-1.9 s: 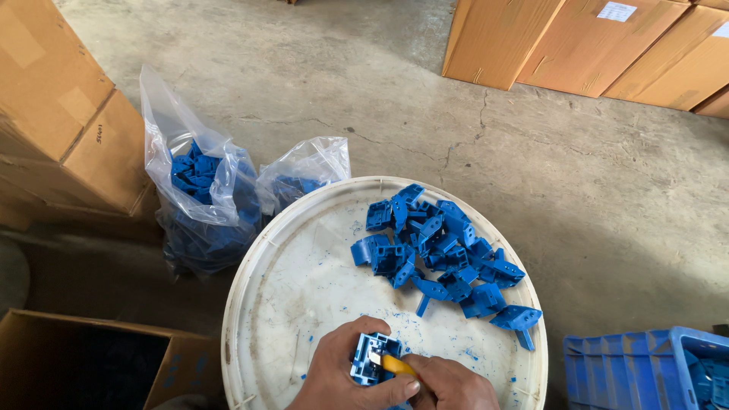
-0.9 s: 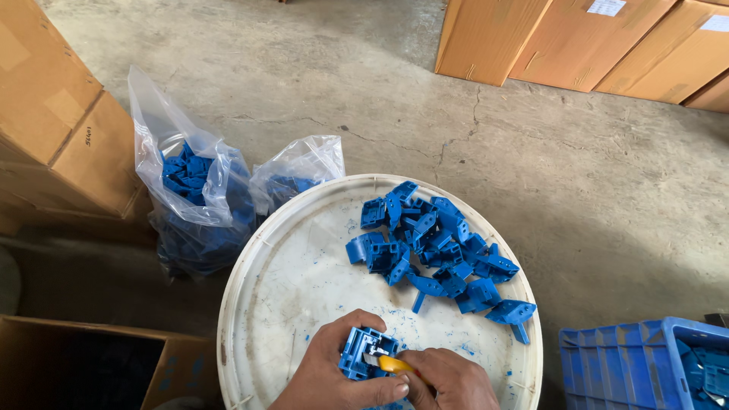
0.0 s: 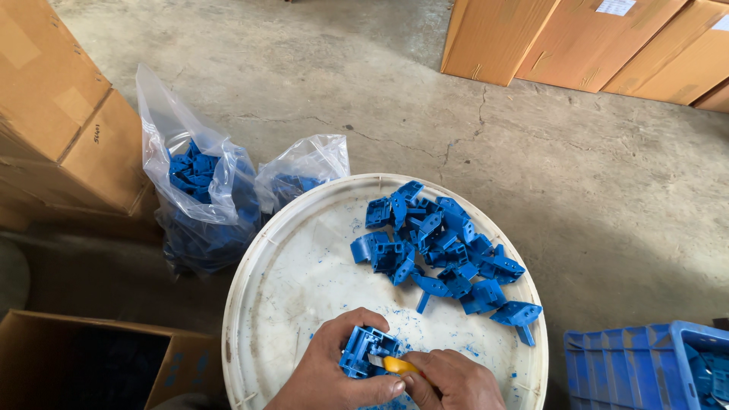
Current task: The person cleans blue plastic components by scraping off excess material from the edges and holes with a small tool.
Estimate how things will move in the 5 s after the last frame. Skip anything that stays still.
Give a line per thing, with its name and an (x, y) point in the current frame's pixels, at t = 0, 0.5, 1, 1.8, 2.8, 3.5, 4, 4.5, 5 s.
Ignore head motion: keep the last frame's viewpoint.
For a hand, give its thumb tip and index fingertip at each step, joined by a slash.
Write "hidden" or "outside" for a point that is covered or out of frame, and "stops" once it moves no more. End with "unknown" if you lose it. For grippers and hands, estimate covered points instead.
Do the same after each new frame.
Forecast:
yellow utility knife: (398, 364) (397, 365) (396, 364) (394, 367) (397, 361) (394, 357) (397, 352) (393, 358) (390, 351)
left hand: (397, 386)/(389, 336) (395, 384)/(387, 336) (397, 382)/(389, 338) (396, 385)/(386, 337) (384, 376)/(383, 342) (396, 378)/(385, 331) (405, 372)/(383, 321) (410, 380)/(384, 334) (406, 366)/(383, 333)
right hand: (405, 378)/(409, 353) (405, 377)/(410, 353) (404, 378)/(409, 353) (402, 380)/(406, 353) (408, 366)/(407, 366) (405, 379)/(400, 338) (407, 360)/(408, 366) (411, 373)/(402, 366) (399, 363)/(391, 368)

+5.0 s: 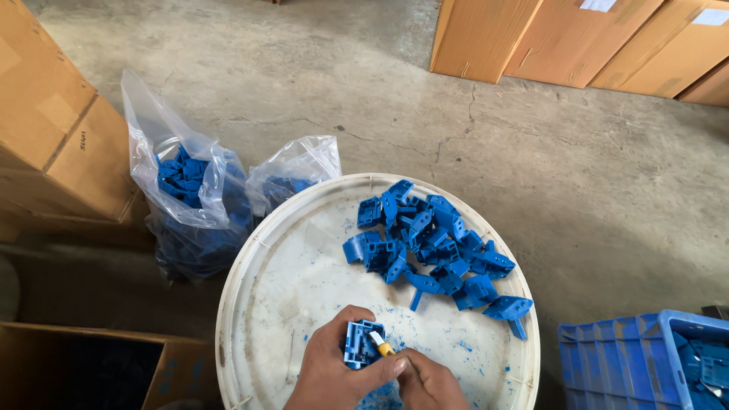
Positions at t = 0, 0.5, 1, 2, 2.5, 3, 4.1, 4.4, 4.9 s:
yellow utility knife: (386, 350) (391, 351) (394, 354) (385, 367) hidden hidden (395, 374) (396, 364) (395, 365)
blue plastic component: (363, 344) (365, 345) (366, 346) (365, 355) hidden hidden (372, 361) (370, 355) (372, 354)
left hand: (401, 364)/(378, 332) (398, 369)/(378, 325) (397, 371)/(378, 321) (389, 383)/(382, 339) (361, 339)/(353, 300) (348, 344)/(346, 302) (388, 403)/(393, 354) (399, 390)/(392, 340) (396, 392)/(391, 341)
right hand: (396, 362)/(388, 367) (398, 367)/(400, 341) (398, 368)/(401, 339) (396, 378)/(394, 375) (378, 325)/(377, 318) (372, 313)/(374, 299) (406, 385)/(406, 361) (405, 375)/(407, 347) (406, 368)/(404, 364)

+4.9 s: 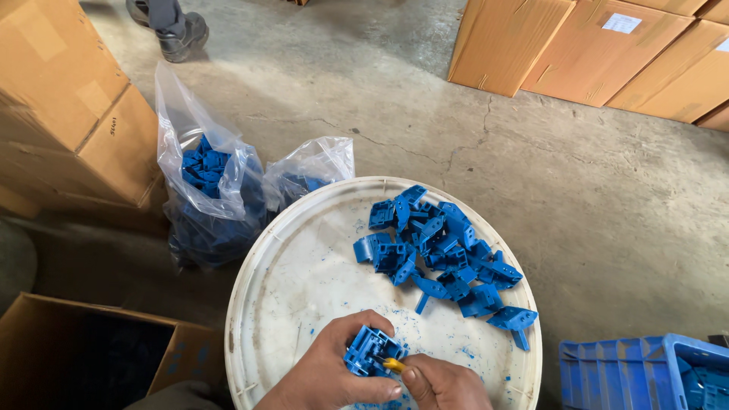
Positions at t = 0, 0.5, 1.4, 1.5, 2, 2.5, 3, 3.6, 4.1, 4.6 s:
yellow utility knife: (394, 366) (386, 368) (389, 375) (384, 369) (404, 374) (421, 379) (435, 382) (450, 385) (429, 393) (467, 384)
blue plastic component: (372, 352) (374, 357) (370, 359) (367, 354) (369, 392) outside outside outside (375, 409) (393, 390)
left hand: (394, 390)/(392, 341) (398, 397)/(394, 350) (390, 398)/(392, 351) (384, 392)/(387, 346) (326, 302)/(321, 263) (337, 391)/(324, 328) outside outside/(351, 393) outside/(342, 393) (337, 385)/(363, 366)
right hand: (404, 369)/(403, 365) (395, 378)/(400, 370) (398, 382)/(399, 375) (396, 375)/(399, 368) (364, 328)/(368, 322) unknown

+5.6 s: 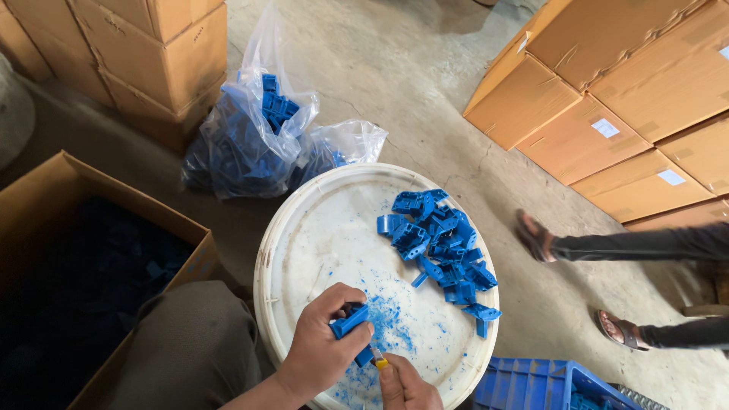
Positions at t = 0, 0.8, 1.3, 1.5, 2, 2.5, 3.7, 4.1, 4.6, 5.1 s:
yellow utility knife: (382, 362) (385, 377) (403, 371) (406, 366) (405, 367) (391, 364) hidden (337, 318) (431, 295) (392, 359)
blue plastic component: (354, 331) (349, 327) (359, 361) (361, 362) (348, 351) (354, 353) hidden hidden hidden hidden
blue plastic component: (429, 271) (429, 271) (429, 271) (429, 271) (429, 271) (429, 271) hidden hidden (422, 281) (374, 339)
left hand: (370, 327)/(366, 308) (369, 316)/(363, 311) (371, 334)/(371, 327) (373, 329)/(373, 325) (352, 318)/(354, 319) (357, 322)/(355, 324) (250, 316)/(255, 314) (341, 313)/(344, 311) (377, 338)/(367, 339) (367, 309)/(364, 321)
right hand: (387, 368)/(386, 355) (383, 387)/(381, 372) (367, 377)/(389, 348) (379, 369)/(389, 354) (385, 361)/(387, 359) (357, 378)/(383, 355) unknown

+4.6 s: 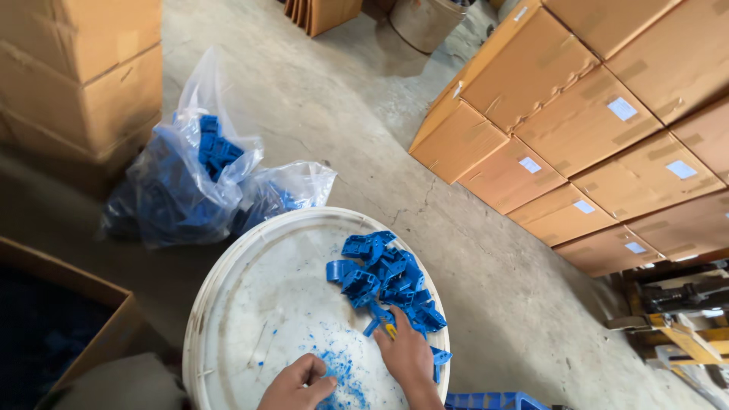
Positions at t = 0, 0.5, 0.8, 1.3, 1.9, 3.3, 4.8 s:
yellow utility knife: (390, 329) (349, 404) (358, 400) (364, 386) (355, 382) (345, 374) (344, 379)
blue plastic component: (379, 315) (335, 386) (350, 389) (359, 388) (350, 386) (354, 362) (346, 373)
left hand: (333, 381)/(323, 383) (321, 353)/(319, 365) (322, 353)/(322, 393) (332, 368)/(325, 365) (316, 371)/(327, 361) (343, 336)/(337, 341) (343, 344)/(337, 338)
right hand: (379, 334)/(395, 310) (343, 406)/(346, 398) (342, 408)/(345, 386) (352, 395)/(350, 399) (342, 383)/(341, 385) (335, 381)/(338, 375) outside/(342, 377)

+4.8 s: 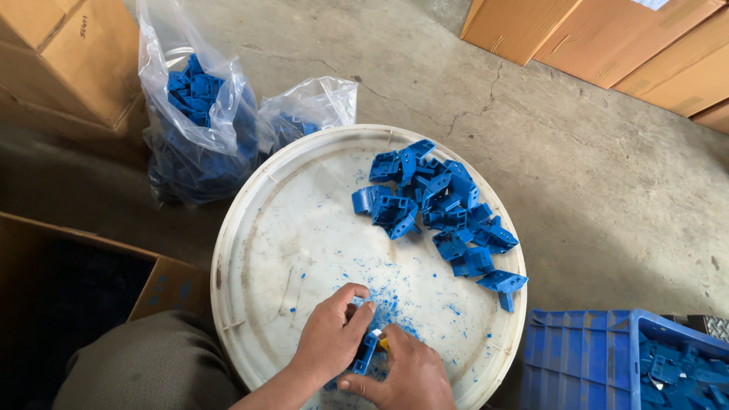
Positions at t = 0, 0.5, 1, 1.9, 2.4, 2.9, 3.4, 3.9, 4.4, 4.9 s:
yellow utility knife: (384, 342) (385, 344) (375, 362) (398, 336) (387, 337) (388, 337) (389, 338) (384, 344) (373, 358) (385, 336)
blue plastic component: (363, 351) (364, 351) (364, 348) (364, 334) (360, 338) (363, 338) (364, 339) (364, 337) (363, 331) (369, 333)
left hand: (372, 306)/(369, 298) (369, 310)/(366, 302) (368, 309)/(366, 302) (354, 292)/(366, 320) (357, 294)/(377, 310) (361, 296)/(380, 310) (362, 298)/(374, 316) (363, 298)/(367, 327) (357, 294)/(347, 331) (356, 294)/(353, 330)
right hand: (341, 390)/(385, 337) (342, 387)/(386, 350) (340, 379)/(374, 359) (372, 339)/(385, 327) (356, 347)/(388, 339) (359, 346)/(386, 335) (359, 346)/(387, 338) (354, 352)/(385, 344) (354, 357)/(373, 372) (354, 352)/(387, 331)

